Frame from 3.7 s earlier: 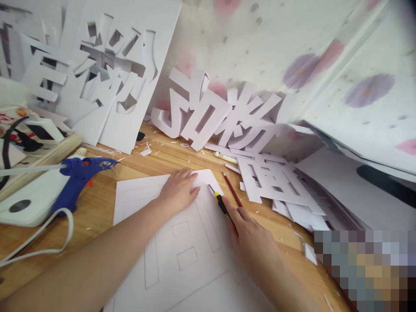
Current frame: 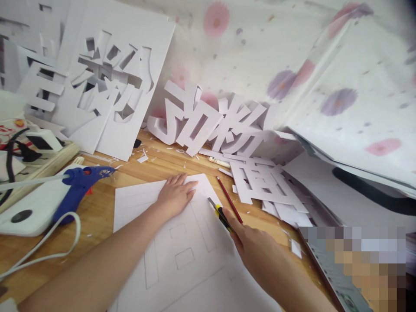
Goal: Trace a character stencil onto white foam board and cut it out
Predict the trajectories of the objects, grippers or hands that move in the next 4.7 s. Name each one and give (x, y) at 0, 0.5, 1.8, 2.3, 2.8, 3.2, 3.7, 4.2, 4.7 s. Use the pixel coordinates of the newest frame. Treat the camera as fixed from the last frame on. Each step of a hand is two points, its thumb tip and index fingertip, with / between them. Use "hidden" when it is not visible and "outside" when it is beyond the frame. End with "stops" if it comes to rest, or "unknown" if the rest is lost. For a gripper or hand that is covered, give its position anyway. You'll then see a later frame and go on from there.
yellow and black utility knife: (223, 218) (225, 221) (231, 234) (236, 238) (238, 244) (240, 247) (242, 253) (242, 252) (244, 250)
right hand: (242, 236)/(225, 211) (246, 241)/(227, 215) (254, 268)/(231, 227) (256, 257)/(238, 229) (263, 274)/(238, 237) (268, 276)/(242, 243) (273, 287)/(244, 246) (276, 293)/(244, 244) (263, 277)/(245, 242)

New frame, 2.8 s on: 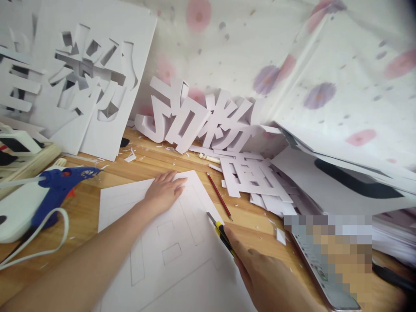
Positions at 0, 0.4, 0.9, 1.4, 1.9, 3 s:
yellow and black utility knife: (224, 237) (226, 239) (228, 245) (228, 244) (230, 242) (230, 247)
right hand: (247, 263)/(225, 230) (251, 264)/(228, 235) (256, 274)/(230, 238) (258, 279)/(230, 236) (247, 266)/(231, 234) (253, 272)/(232, 238)

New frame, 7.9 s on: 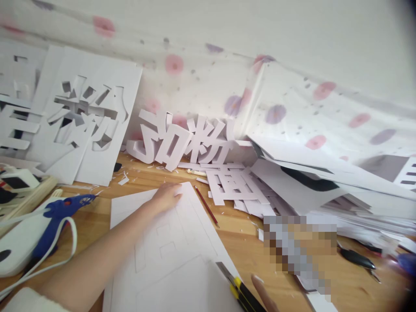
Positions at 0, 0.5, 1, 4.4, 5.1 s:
white foam board with traced character: (162, 251) (167, 232) (164, 225) (160, 232) (160, 232)
narrow white foam strip: hidden hidden hidden (248, 253) (197, 229)
left hand: (183, 194)/(182, 187) (181, 201)/(184, 192) (184, 217)/(183, 205) (197, 207)/(188, 195) (187, 196)/(176, 198)

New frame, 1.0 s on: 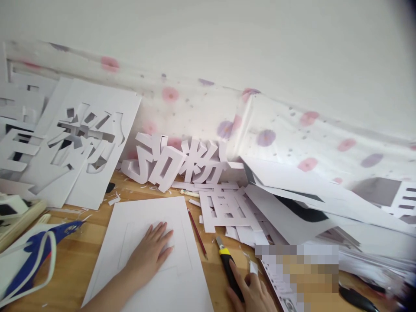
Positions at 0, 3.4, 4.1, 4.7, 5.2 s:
yellow and black utility knife: (229, 268) (231, 264) (230, 264) (215, 286) (203, 297)
white foam board with traced character: (151, 256) (147, 264) stops
narrow white foam strip: hidden (233, 297) (182, 265) stops
left hand: (172, 248)/(173, 232) (182, 242)/(176, 225) (174, 228)/(165, 227) (179, 231)/(179, 230) (180, 234)/(186, 237)
right hand: (235, 285)/(230, 265) (283, 311)/(269, 296) (229, 287)/(231, 295) (218, 299)/(205, 283) (205, 299)/(202, 293)

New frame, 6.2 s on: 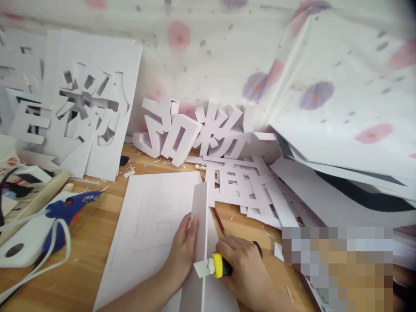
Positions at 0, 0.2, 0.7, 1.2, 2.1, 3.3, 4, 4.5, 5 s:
yellow and black utility knife: (225, 264) (224, 265) (227, 262) (231, 256) (234, 250) (240, 243) (231, 252) (243, 238) (248, 234)
narrow white foam strip: (198, 246) (200, 247) (203, 248) (205, 248) (207, 245) (209, 247) (209, 248) (204, 241) (200, 236)
left hand: (196, 216)/(198, 213) (198, 216)/(200, 212) (201, 220)/(202, 215) (202, 222)/(204, 216) (205, 228)/(204, 221) (207, 229)/(202, 221) (210, 228)/(211, 222) unknown
right hand: (228, 265)/(225, 265) (227, 267)/(223, 267) (231, 263)/(226, 262) (236, 260)/(232, 259) (237, 251)/(234, 251) (243, 247)/(240, 245) (231, 252)/(230, 251) (240, 239)/(236, 235) (245, 235)/(242, 230)

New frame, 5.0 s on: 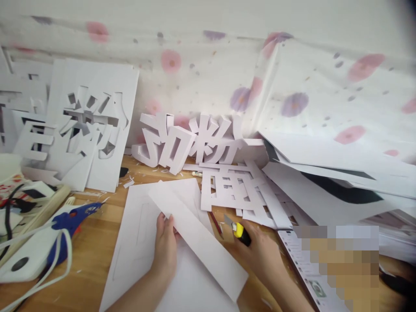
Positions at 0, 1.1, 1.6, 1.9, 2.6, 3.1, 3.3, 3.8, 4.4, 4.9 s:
yellow and black utility knife: (244, 236) (240, 235) (223, 254) (217, 270) (221, 259) (220, 263) (224, 257) (226, 251) stops
narrow white foam strip: (198, 240) hidden (185, 254) (191, 258) (194, 261) stops
right hand: (240, 236)/(238, 232) (231, 238)/(231, 228) (222, 258)/(215, 242) (213, 273)/(210, 270) (217, 261)/(216, 259) (219, 262)/(218, 261) (221, 259)/(220, 259) (222, 258)/(221, 258) stops

